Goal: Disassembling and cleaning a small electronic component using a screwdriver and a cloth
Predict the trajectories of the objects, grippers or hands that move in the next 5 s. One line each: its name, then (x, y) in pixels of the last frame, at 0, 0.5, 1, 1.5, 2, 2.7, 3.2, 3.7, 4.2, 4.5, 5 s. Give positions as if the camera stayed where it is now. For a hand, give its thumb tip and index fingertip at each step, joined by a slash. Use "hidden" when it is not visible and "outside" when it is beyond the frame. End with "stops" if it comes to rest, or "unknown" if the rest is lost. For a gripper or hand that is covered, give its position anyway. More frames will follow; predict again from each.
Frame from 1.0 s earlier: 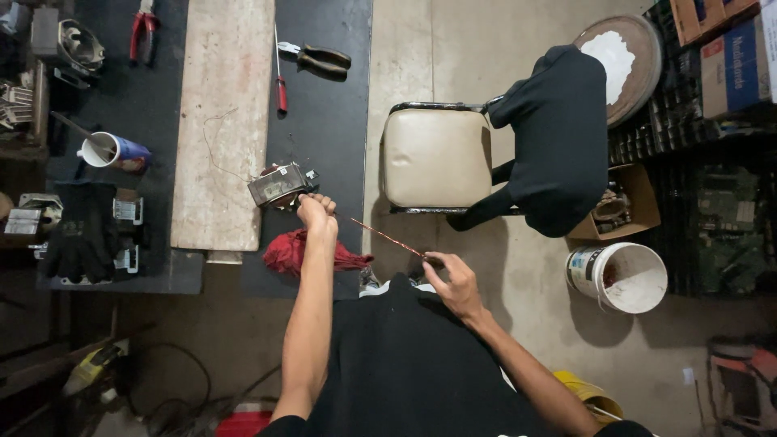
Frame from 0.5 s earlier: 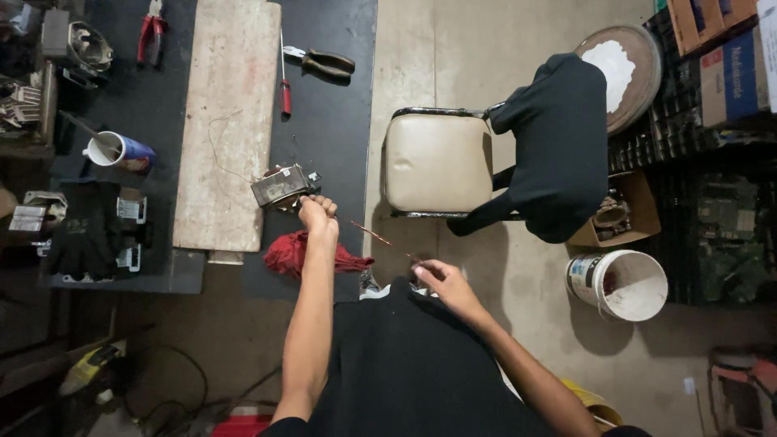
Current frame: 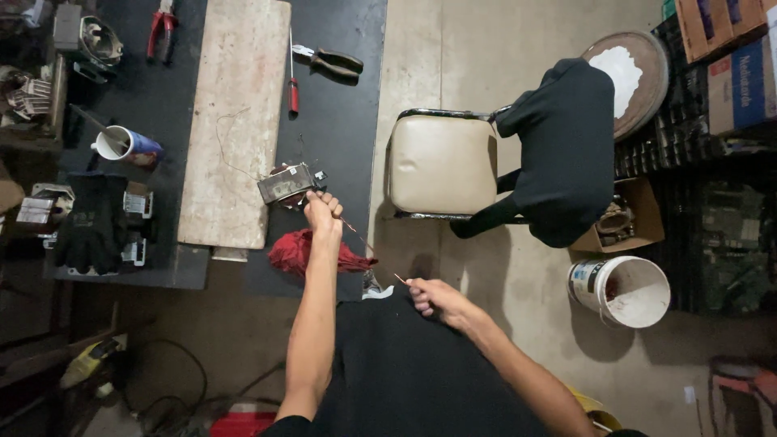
right hand: (409, 277)/(419, 291) (418, 284)/(421, 266) (415, 270)/(419, 271) (414, 269)/(418, 280) (407, 275)/(409, 265) (415, 261)/(413, 277) (416, 271)/(422, 285) (418, 276)/(421, 257) (422, 270)/(419, 257) (424, 272)/(423, 266) (427, 267)/(421, 259)

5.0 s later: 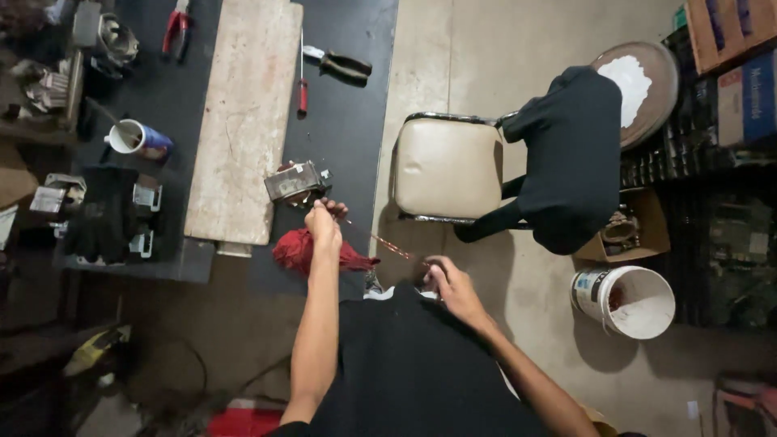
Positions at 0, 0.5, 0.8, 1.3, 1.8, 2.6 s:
right hand: (430, 271)/(424, 263) (418, 274)/(420, 263) (420, 272)/(428, 283) (426, 270)/(422, 258) (418, 270)/(420, 267) (431, 273)/(433, 265)

